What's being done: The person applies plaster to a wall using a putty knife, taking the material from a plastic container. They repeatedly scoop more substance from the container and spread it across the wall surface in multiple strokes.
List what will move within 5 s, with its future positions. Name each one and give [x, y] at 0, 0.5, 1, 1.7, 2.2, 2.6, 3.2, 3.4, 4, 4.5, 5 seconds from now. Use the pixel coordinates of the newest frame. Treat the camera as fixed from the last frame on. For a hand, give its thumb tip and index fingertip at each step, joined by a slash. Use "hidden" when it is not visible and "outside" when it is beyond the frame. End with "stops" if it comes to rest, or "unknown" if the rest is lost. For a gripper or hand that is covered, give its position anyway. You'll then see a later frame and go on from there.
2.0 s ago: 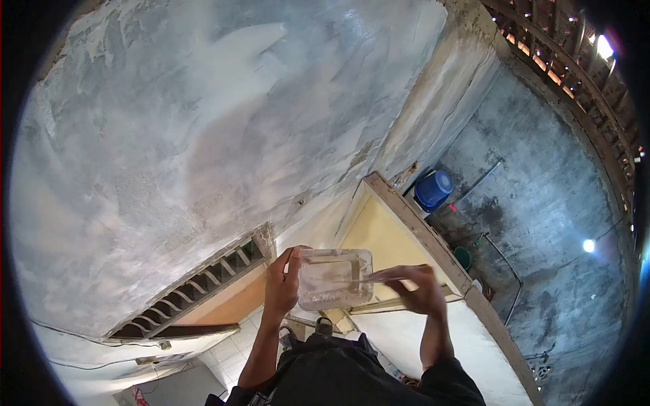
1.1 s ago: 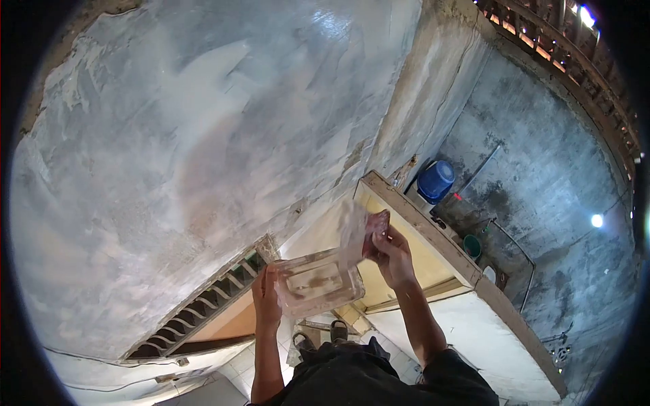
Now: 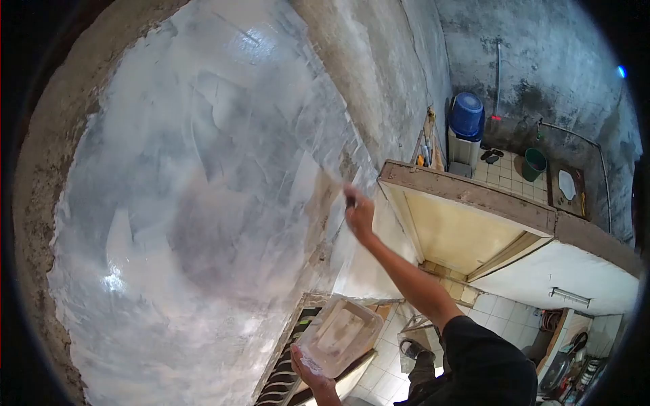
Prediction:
clear plastic plaster container: [338, 336] [347, 328] [344, 325] [358, 317] [357, 317] [353, 324] [350, 325] [349, 327] [355, 323] [360, 322] [363, 321]
wide putty knife: [339, 187] [339, 212] [354, 191] [336, 210] [339, 191] [366, 124] [367, 127] [355, 123] [334, 161] [342, 165] [350, 174]
left hand: [293, 350]/[296, 340] [305, 342]/[307, 332] [298, 341]/[303, 329] [315, 331]/[318, 320] [312, 330]/[318, 319] [307, 340]/[307, 329] [307, 344]/[308, 333] [304, 344]/[305, 332] [305, 340]/[309, 330] [315, 338]/[313, 329] [318, 336]/[318, 327]
right hand: [352, 200]/[345, 189] [345, 232]/[340, 211] [364, 206]/[358, 190] [352, 227]/[338, 214] [357, 207]/[346, 190] [378, 142]/[374, 124] [374, 145]/[367, 124] [367, 138]/[360, 117] [350, 185]/[338, 165] [352, 187]/[345, 160] [357, 196]/[354, 171]

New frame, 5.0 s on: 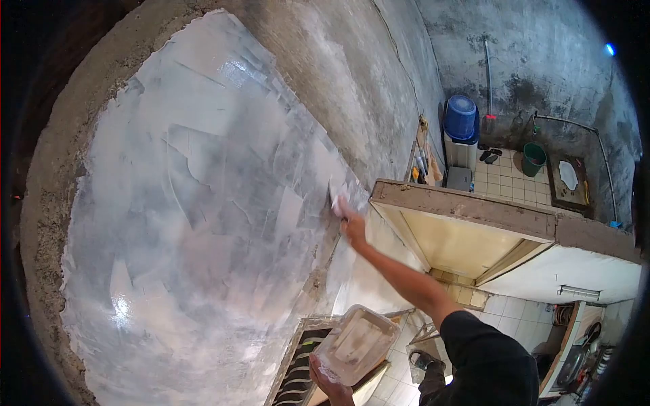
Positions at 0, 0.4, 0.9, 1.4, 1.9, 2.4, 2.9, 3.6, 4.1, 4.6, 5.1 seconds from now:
clear plastic plaster container: [357, 345] [359, 343] [358, 344] [362, 343] [355, 349] [350, 350] [347, 355] [331, 366] [330, 366] [330, 377] [313, 397]
wide putty knife: [337, 201] [368, 195] [364, 206] [362, 222] [361, 244] [356, 246] [338, 254] [324, 281] [335, 303] [408, 336] [259, 278]
left hand: [313, 361]/[314, 352] [315, 357]/[318, 346] [322, 357]/[319, 348] [320, 356]/[331, 345] [322, 361]/[321, 355] [306, 363]/[310, 354] [312, 367]/[313, 358] [290, 375]/[300, 363] [288, 377]/[296, 368] [291, 382]/[297, 373] [279, 404]/[284, 395]
right hand: [346, 222]/[340, 198] [371, 211]/[368, 190] [370, 222]/[365, 208] [367, 242]/[362, 225] [361, 261]/[357, 241] [364, 263]/[358, 246] [345, 275]/[340, 257] [343, 295]/[326, 282] [356, 313]/[339, 303] [419, 338]/[413, 333] [264, 285]/[271, 261]

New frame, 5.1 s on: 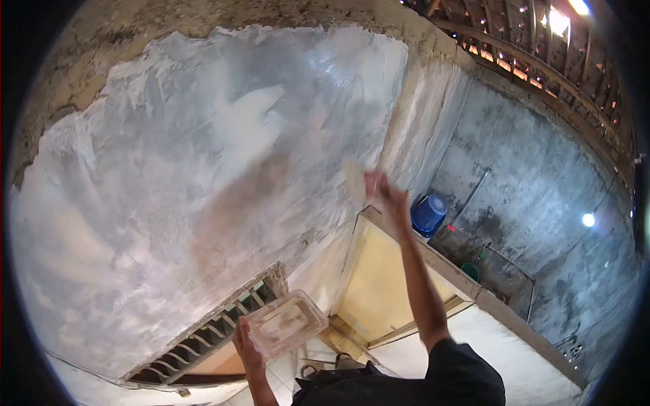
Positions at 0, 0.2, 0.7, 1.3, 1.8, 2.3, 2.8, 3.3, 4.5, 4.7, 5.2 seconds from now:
clear plastic plaster container: [284, 325] [275, 329] [269, 329] [287, 317] [301, 309] [304, 307] [313, 307] [325, 302] [340, 255] [343, 257] [311, 280]
wide putty knife: [363, 183] [384, 86] [294, 209] [326, 161] [357, 69] [377, 103] [370, 128] [381, 68] [362, 51] [341, 61] [342, 262]
left hand: [242, 323]/[248, 317] [232, 332]/[237, 326] [228, 333]/[241, 337] [242, 318]/[256, 326] [257, 314]/[270, 320] [261, 313]/[272, 319] [273, 311]/[283, 320] [281, 306]/[291, 314] [294, 245]/[307, 252] [299, 245]/[309, 249] [267, 269]/[277, 273]
right hand: [381, 183]/[369, 180] [383, 104]/[383, 91] [308, 219]/[302, 202] [336, 176]/[330, 158] [374, 91]/[360, 72] [390, 119]/[385, 105] [380, 140]/[373, 120] [391, 92]/[386, 71] [384, 86]/[373, 61] [363, 92]/[349, 68] [349, 266]/[346, 259]

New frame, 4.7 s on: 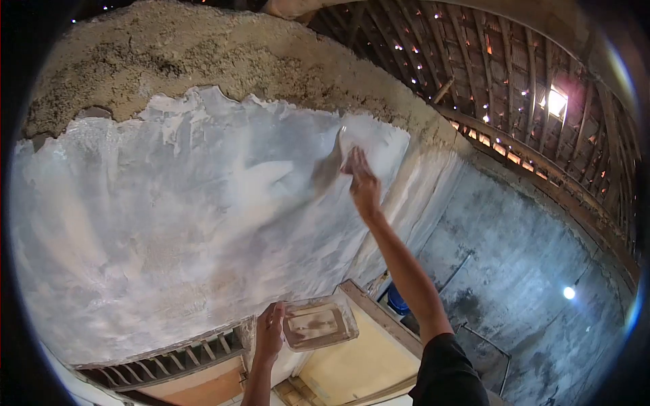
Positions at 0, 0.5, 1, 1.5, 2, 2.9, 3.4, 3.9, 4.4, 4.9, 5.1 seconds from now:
clear plastic plaster container: [318, 323] [284, 338] [299, 362] [313, 367] [294, 341] [292, 340] [276, 333] [297, 347] [285, 346] [293, 352] [290, 354]
wide putty knife: [348, 147] [314, 328] [335, 319] [329, 338] [301, 356] [310, 359] [324, 378] [314, 364] [338, 361] [321, 363] [317, 368]
left hand: [279, 305]/[288, 310] [245, 320]/[253, 325] [274, 333]/[279, 339] [289, 339]/[295, 345] [258, 327]/[262, 333] [257, 340]/[262, 346] [242, 339]/[249, 345] [264, 353]/[267, 349] [259, 349]/[261, 343] [281, 364]/[282, 354] [278, 364]/[278, 355]
right hand: [361, 179]/[354, 155] [320, 332]/[319, 325] [348, 327]/[348, 321] [343, 346]/[342, 337] [321, 379]/[305, 362] [319, 362]/[320, 361] [334, 377]/[337, 376] [322, 366]/[323, 366] [344, 359]/[348, 356] [326, 357]/[330, 351] [322, 363]/[326, 356]

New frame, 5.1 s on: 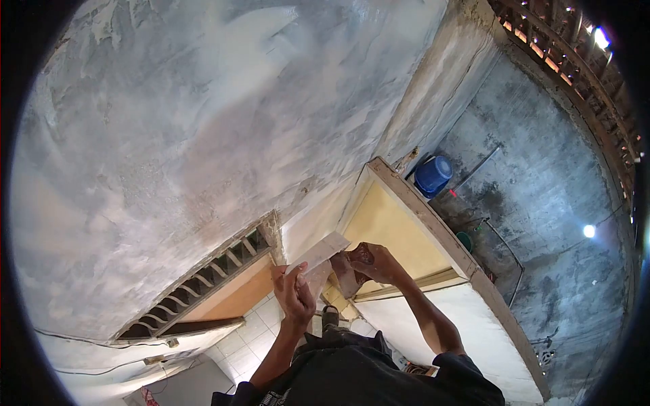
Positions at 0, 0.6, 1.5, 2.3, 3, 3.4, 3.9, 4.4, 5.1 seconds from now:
clear plastic plaster container: [316, 263] [320, 267] [323, 268] [300, 267] [312, 285] [309, 277] [306, 286] [311, 279] [320, 265]
wide putty knife: [347, 272] [342, 292] [349, 285] [333, 295] [319, 301] [349, 268] [349, 187] [343, 197] [355, 177]
left hand: [302, 277]/[302, 265] [303, 277]/[302, 268] [295, 268]/[301, 261] [262, 263]/[272, 258] [276, 266]/[287, 264] [269, 263]/[281, 261] [261, 275]/[269, 271] [272, 264]/[282, 266] [289, 246]/[297, 250]
right hand: [353, 265]/[358, 256] [342, 287]/[342, 274] [354, 285]/[352, 271] [357, 304]/[342, 301] [328, 303]/[325, 298] [362, 262]/[357, 264] [348, 198]/[349, 191] [339, 210]/[342, 198] [349, 192]/[356, 183]

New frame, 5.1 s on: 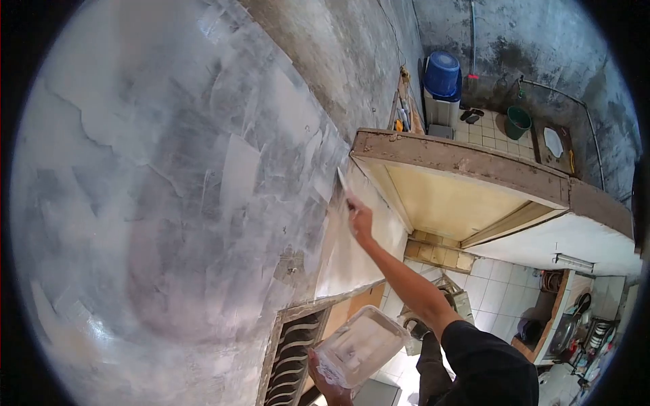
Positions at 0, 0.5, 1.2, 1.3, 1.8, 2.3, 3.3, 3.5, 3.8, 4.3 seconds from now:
clear plastic plaster container: [361, 346] [377, 335] [373, 319] [371, 314] [359, 311] [354, 314] [344, 338] [342, 343] [342, 348] [345, 343]
wide putty knife: [345, 189] [359, 177] [332, 205] [338, 204] [333, 197] [328, 193] [301, 221] [337, 155] [293, 172] [330, 152]
left hand: [308, 356]/[325, 343] [326, 341]/[345, 327] [325, 329]/[340, 316] [324, 325]/[340, 312] [314, 323]/[330, 310] [311, 328]/[323, 316] [298, 359]/[306, 344] [296, 363]/[308, 347] [303, 373]/[305, 356] [314, 370]/[304, 356]
right hand: [352, 212]/[351, 196] [368, 197]/[365, 183] [349, 219]/[339, 200] [358, 217]/[348, 201] [352, 205]/[343, 187] [350, 202]/[336, 185] [321, 232]/[306, 211] [347, 183]/[333, 156] [315, 200]/[298, 171] [340, 184]/[333, 154]

